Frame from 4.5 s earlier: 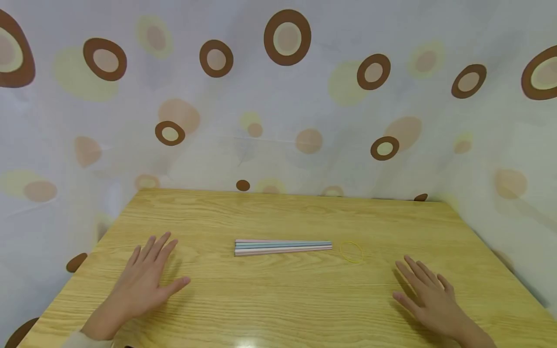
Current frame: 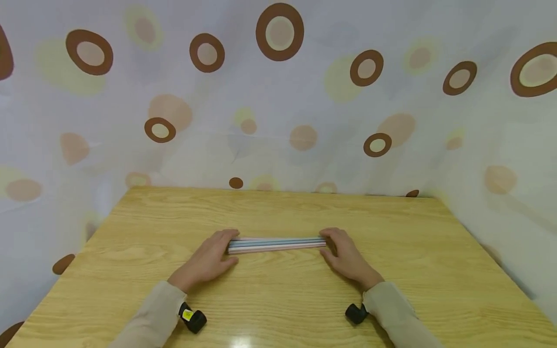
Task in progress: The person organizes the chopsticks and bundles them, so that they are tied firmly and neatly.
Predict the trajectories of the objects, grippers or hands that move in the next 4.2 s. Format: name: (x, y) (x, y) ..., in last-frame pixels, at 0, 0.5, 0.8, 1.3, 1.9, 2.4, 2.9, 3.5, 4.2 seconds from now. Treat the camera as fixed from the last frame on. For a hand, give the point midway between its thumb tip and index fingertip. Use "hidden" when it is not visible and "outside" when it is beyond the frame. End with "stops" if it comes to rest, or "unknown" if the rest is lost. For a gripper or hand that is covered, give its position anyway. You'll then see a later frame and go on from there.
left hand: (246, 243) (246, 241) (246, 241) (248, 241) (250, 241) (252, 245) (252, 249) (252, 248) (252, 253)
right hand: (324, 239) (321, 236) (321, 237) (321, 237) (321, 239) (321, 242) (322, 246) stops

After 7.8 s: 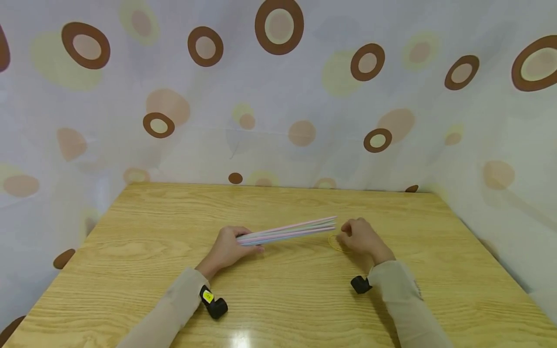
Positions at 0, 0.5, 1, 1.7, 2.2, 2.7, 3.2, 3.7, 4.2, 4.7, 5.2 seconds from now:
bunch of pastel chopsticks: (286, 232) (286, 228) (287, 232) (286, 232) (285, 231) (288, 231) (285, 227) (279, 221) stops
yellow rubber band: (343, 238) (339, 224) (343, 217) (342, 215) (336, 216) (324, 223) (320, 229) (311, 227) (304, 230) (315, 230) (319, 232)
right hand: (344, 231) (344, 224) (341, 211) (344, 212) (337, 210) (323, 218) (320, 217) (312, 228) (308, 220) (314, 218) (315, 213)

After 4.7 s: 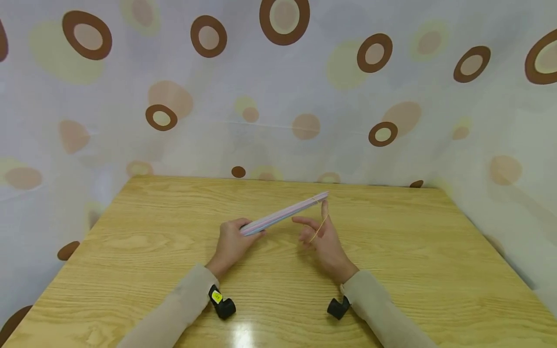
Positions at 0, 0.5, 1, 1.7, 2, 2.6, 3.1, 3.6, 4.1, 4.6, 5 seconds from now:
bunch of pastel chopsticks: (284, 214) (285, 213) (291, 221) (294, 227) (293, 227) (291, 221) (285, 214) (281, 213) (283, 212) (287, 214) (286, 216)
yellow rubber band: (319, 225) (323, 227) (341, 227) (334, 230) (328, 229) (322, 220) (315, 216) (307, 212) (313, 216) (320, 220) (326, 220)
right hand: (318, 212) (319, 207) (345, 217) (328, 218) (322, 222) (325, 218) (321, 222) (311, 218) (318, 209) (326, 207) (331, 207)

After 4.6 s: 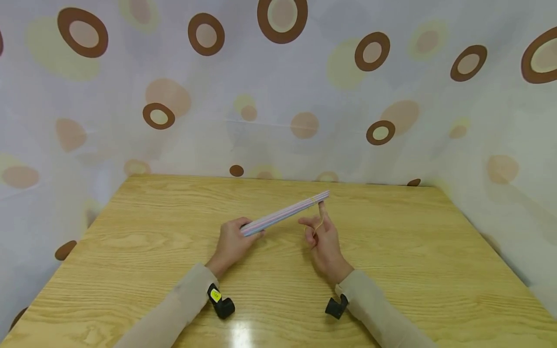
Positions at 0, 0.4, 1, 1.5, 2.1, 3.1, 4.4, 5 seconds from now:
bunch of pastel chopsticks: (285, 213) (284, 215) (280, 221) (283, 226) (286, 230) (288, 228) (288, 228) (292, 232)
yellow rubber band: (318, 218) (323, 218) (324, 222) (324, 226) (315, 229) stops
right hand: (324, 205) (329, 205) (335, 212) (324, 220) (324, 221) (320, 224) (319, 226) (313, 230)

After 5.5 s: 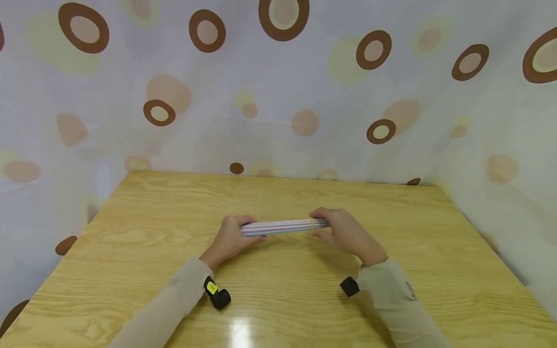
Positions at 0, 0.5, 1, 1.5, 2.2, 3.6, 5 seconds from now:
yellow rubber band: (313, 224) (313, 227) (310, 232) (308, 227) (308, 232) (305, 234) (301, 229)
right hand: (315, 224) (314, 228) (305, 230) (315, 227) (305, 233) (300, 234) (305, 230)

